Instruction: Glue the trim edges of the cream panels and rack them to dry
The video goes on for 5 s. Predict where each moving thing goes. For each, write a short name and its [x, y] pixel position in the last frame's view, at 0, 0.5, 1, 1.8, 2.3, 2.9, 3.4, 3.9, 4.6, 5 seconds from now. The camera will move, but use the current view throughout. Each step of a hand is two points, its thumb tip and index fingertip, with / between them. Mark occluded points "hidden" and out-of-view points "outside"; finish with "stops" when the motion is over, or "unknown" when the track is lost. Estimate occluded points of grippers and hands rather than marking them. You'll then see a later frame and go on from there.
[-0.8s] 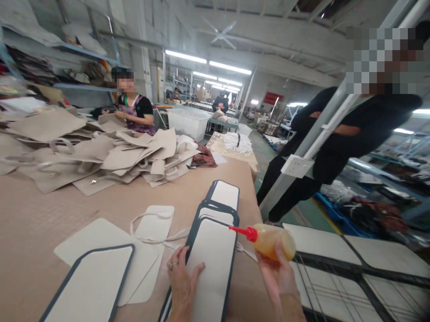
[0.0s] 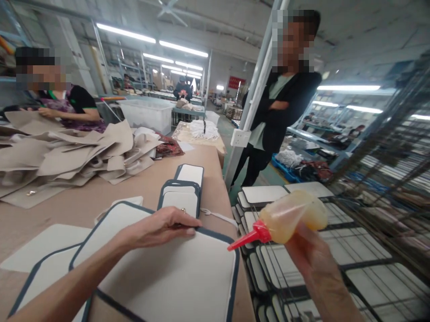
glue squeeze bottle with red nozzle: [290, 217] [341, 248] [361, 265] [354, 265] [355, 269] [359, 276] [367, 281] [343, 264] [311, 246] [301, 243]
cream panel with dark blue trim: [165, 268] [171, 303] [166, 303] [166, 269] [168, 258] [167, 251] [180, 250] [190, 250] [188, 259] [178, 266]
left hand: [195, 234]/[200, 235] [217, 256]/[219, 266] [208, 241]/[216, 245] [205, 217]/[212, 217] [203, 210]/[210, 210] [197, 203]/[203, 203] [196, 200]/[200, 195] [193, 205]/[199, 202] [192, 205]/[189, 213] [190, 208]/[186, 214]
right hand: [299, 217]/[292, 202] [358, 256]/[339, 226] [372, 275]/[367, 234] [357, 272]/[352, 229] [344, 277]/[348, 232] [355, 277]/[361, 239] [359, 282]/[379, 265] [344, 265]/[356, 247] [310, 251]/[317, 233] [303, 249]/[308, 230]

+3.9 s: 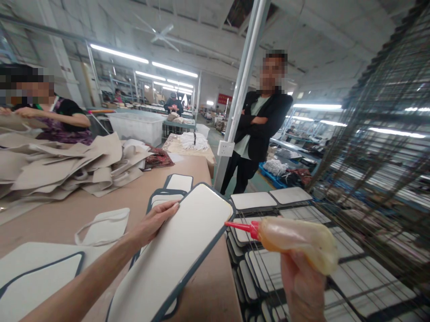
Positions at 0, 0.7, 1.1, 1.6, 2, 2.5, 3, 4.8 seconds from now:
glue squeeze bottle with red nozzle: [294, 241] [274, 231] [268, 231] [264, 236] [246, 252] [312, 218] [320, 236] [289, 251]
cream panel with dark blue trim: [176, 250] [174, 258] [164, 266] [164, 266] [167, 246] [157, 250] [175, 247] [189, 247]
left hand: [180, 207]/[186, 206] [179, 208]/[176, 216] [177, 210]/[174, 218] [177, 207]/[174, 213] [175, 197]/[172, 203] [167, 206]/[166, 207] [176, 207]/[175, 212] [195, 195]/[192, 201]
right hand: [293, 241]/[303, 227] [273, 234]/[279, 221] [269, 234]/[274, 220] [263, 238]/[270, 227] [255, 253]/[253, 230] [316, 221]/[315, 199] [318, 239]/[324, 220] [284, 256]/[295, 232]

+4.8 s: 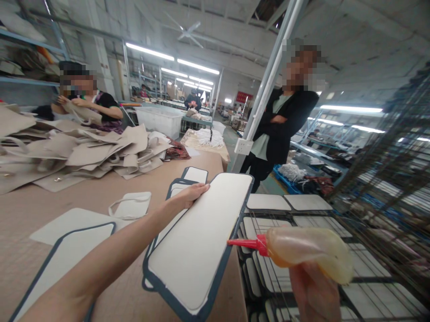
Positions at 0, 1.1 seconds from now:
cream panel with dark blue trim: [204, 233] [204, 218]

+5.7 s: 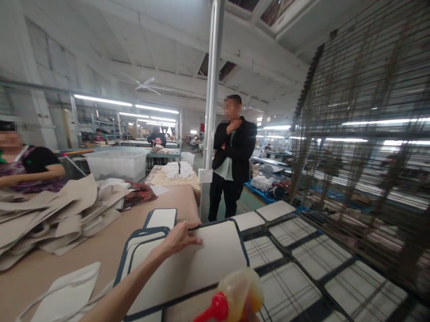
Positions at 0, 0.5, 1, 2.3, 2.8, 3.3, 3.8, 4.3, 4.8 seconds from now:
glue squeeze bottle with red nozzle: hidden [291, 247] [290, 257] [300, 283] [302, 286] [301, 289] [286, 281] [275, 278] hidden
cream panel with dark blue trim: [188, 267] [155, 300] [145, 314] [141, 311] [141, 302] [144, 300] [159, 301] [168, 302] [169, 304]
left hand: [200, 243]/[204, 228] [175, 266]/[191, 250] [167, 273]/[185, 260] [162, 268]/[182, 253] [159, 263]/[176, 251] [160, 259]/[175, 240] [167, 263]/[178, 246] [168, 263]/[177, 249] [170, 262]/[177, 249]

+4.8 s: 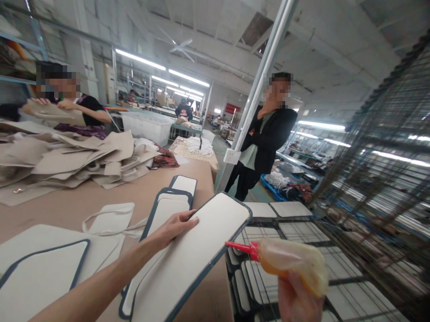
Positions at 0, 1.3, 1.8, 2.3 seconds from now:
glue squeeze bottle with red nozzle: hidden [271, 269] [269, 275] [267, 281]
cream panel with dark blue trim: [195, 250] [191, 250] [195, 243] [194, 236]
left hand: [200, 220]/[202, 212] [200, 212]/[200, 214] [203, 210]/[201, 212] [203, 205]/[199, 209]

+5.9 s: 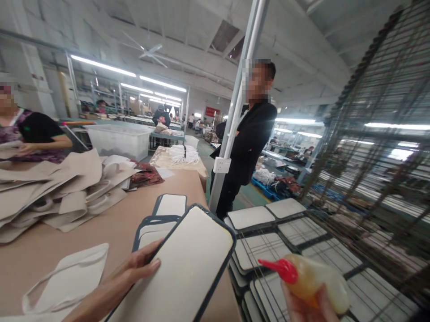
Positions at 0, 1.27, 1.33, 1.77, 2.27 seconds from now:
glue squeeze bottle with red nozzle: hidden [347, 282] [347, 276] [346, 288] outside
cream panel with dark blue trim: [178, 277] outside outside outside outside
left hand: [160, 259]/[172, 237] [188, 311]/[203, 278] [191, 314]/[206, 281] [187, 304]/[203, 273] [192, 292]/[207, 269]

